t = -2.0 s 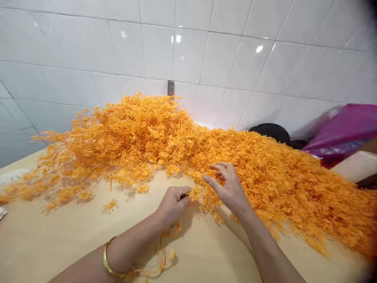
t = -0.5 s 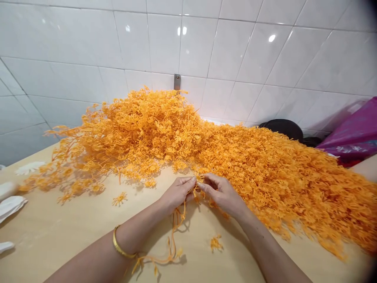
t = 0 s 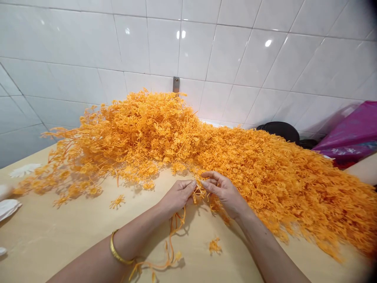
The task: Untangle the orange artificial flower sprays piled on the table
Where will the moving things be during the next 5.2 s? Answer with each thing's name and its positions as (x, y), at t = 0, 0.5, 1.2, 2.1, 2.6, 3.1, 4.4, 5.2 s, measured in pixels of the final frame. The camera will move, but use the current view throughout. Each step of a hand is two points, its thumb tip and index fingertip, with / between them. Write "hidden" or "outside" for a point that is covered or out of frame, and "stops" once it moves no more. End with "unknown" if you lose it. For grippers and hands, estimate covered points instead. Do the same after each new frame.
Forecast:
sparse orange flower stem: (172, 234) (169, 236) (169, 237) (169, 237) (169, 235) (165, 208) hidden hidden
left hand: (200, 180)/(195, 196) (207, 194)/(198, 205) (205, 194)/(195, 202) (206, 195)/(198, 204) (193, 181)/(191, 190) (174, 153)/(178, 156) (251, 165)/(247, 168) (176, 132)/(178, 136)
right hand: (203, 181)/(202, 177) (204, 181)/(204, 184) (208, 177)/(210, 188) (200, 188)/(196, 186) (240, 175)/(238, 177) (192, 205)/(187, 191) (197, 189)/(192, 184) (194, 155)/(190, 153)

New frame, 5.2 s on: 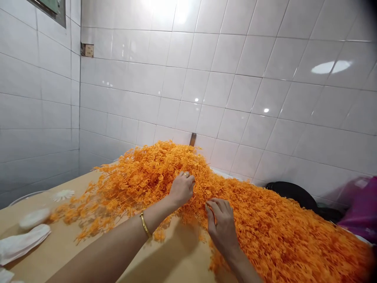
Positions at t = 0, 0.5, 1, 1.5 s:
tangled heap of orange flower sprays: (156, 179) (160, 179) (152, 181) (164, 182)
left hand: (194, 183)/(195, 187) (169, 173)/(174, 172) (175, 199)/(175, 196) (161, 167)/(155, 155)
right hand: (209, 209)/(205, 206) (189, 190)/(188, 190) (172, 163)/(178, 150) (206, 158)/(206, 161)

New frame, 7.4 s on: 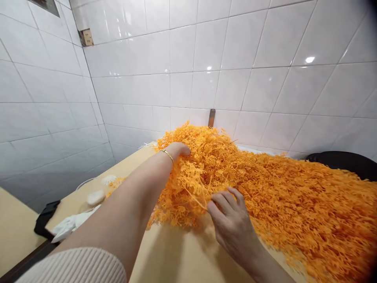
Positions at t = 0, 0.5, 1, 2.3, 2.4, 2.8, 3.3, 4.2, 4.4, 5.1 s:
branching orange flower spray: (191, 200) outside outside (347, 129) (325, 140) (228, 258) (249, 263) (253, 254) (251, 256) (248, 261)
tangled heap of orange flower sprays: (191, 169) (188, 169) (184, 170) (186, 164) stops
right hand: (219, 211)/(209, 212) outside outside (376, 135)/(373, 145) (367, 144)/(361, 157) outside/(270, 259) (286, 220)/(275, 207) (249, 196)/(246, 202) (244, 203)/(242, 206) (255, 200)/(251, 204)

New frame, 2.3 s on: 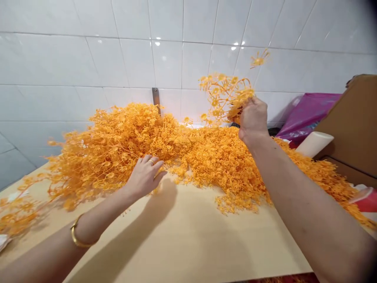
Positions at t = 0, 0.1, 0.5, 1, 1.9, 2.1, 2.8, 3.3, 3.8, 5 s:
branching orange flower spray: (227, 96) (216, 106) (165, 215) (180, 211) (185, 203) (184, 206) (182, 210) (180, 215) stops
left hand: (166, 173)/(166, 168) (182, 184)/(181, 179) (159, 187)/(165, 182) (181, 176)/(180, 183) (177, 182)/(177, 177) (175, 180)/(175, 174) (178, 173)/(178, 176) (181, 176)/(181, 181) (184, 179)/(179, 184) (186, 181)/(179, 187)
right hand: (240, 99)/(237, 106) (234, 105)/(231, 115) (198, 228)/(189, 201) (212, 172)/(207, 165) (180, 163)/(181, 168) (180, 169)/(180, 173) (187, 164)/(186, 168) (199, 158)/(200, 165) (187, 166)/(192, 173) (184, 176)/(189, 179)

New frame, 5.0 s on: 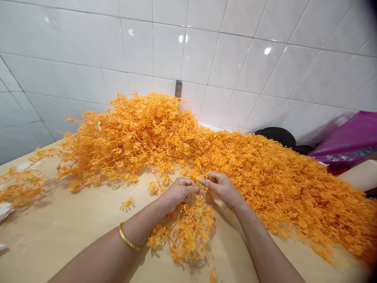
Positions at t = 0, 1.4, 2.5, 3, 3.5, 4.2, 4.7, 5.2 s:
branching orange flower spray: (188, 228) (187, 230) (190, 225) (190, 225) (193, 215) (199, 209) (197, 216) (197, 217)
left hand: (203, 188)/(194, 193) (205, 190)/(198, 197) (193, 175)/(188, 181) (198, 182)/(194, 186) (195, 171)/(194, 172) (200, 181)/(198, 181) (204, 188)/(201, 189) (203, 183)/(197, 192)
right hand: (201, 181)/(207, 186) (252, 148)/(256, 157) (227, 158)/(229, 153) (199, 172)/(206, 184) (221, 168)/(219, 163) (210, 178)/(205, 173) (202, 183)/(199, 182) (203, 182)/(206, 185)

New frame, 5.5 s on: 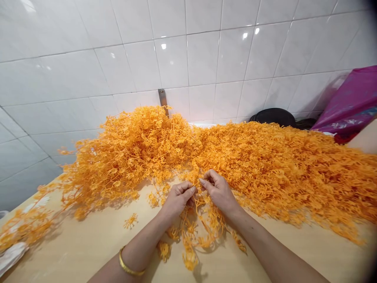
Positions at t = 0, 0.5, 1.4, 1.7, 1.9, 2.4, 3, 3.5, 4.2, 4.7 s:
branching orange flower spray: (199, 222) (208, 230) (201, 206) (194, 218) (196, 220) (199, 230) (194, 225) (171, 227) (169, 219) (187, 223)
left hand: (199, 187)/(195, 198) (195, 189)/(193, 199) (171, 170)/(180, 173) (174, 172)/(186, 174) (182, 177)/(186, 181) (183, 175)/(183, 178) (172, 173)/(175, 178) (185, 178)/(184, 182) (172, 177)/(173, 175) (189, 189)/(186, 188)
right hand: (201, 179)/(204, 184) (229, 161)/(231, 165) (209, 161)/(213, 164) (182, 186)/(188, 184) (188, 185)/(188, 187) (182, 196)/(186, 204) (224, 162)/(221, 158) (196, 190)/(191, 183) (207, 175)/(205, 172) (201, 180)/(203, 182)

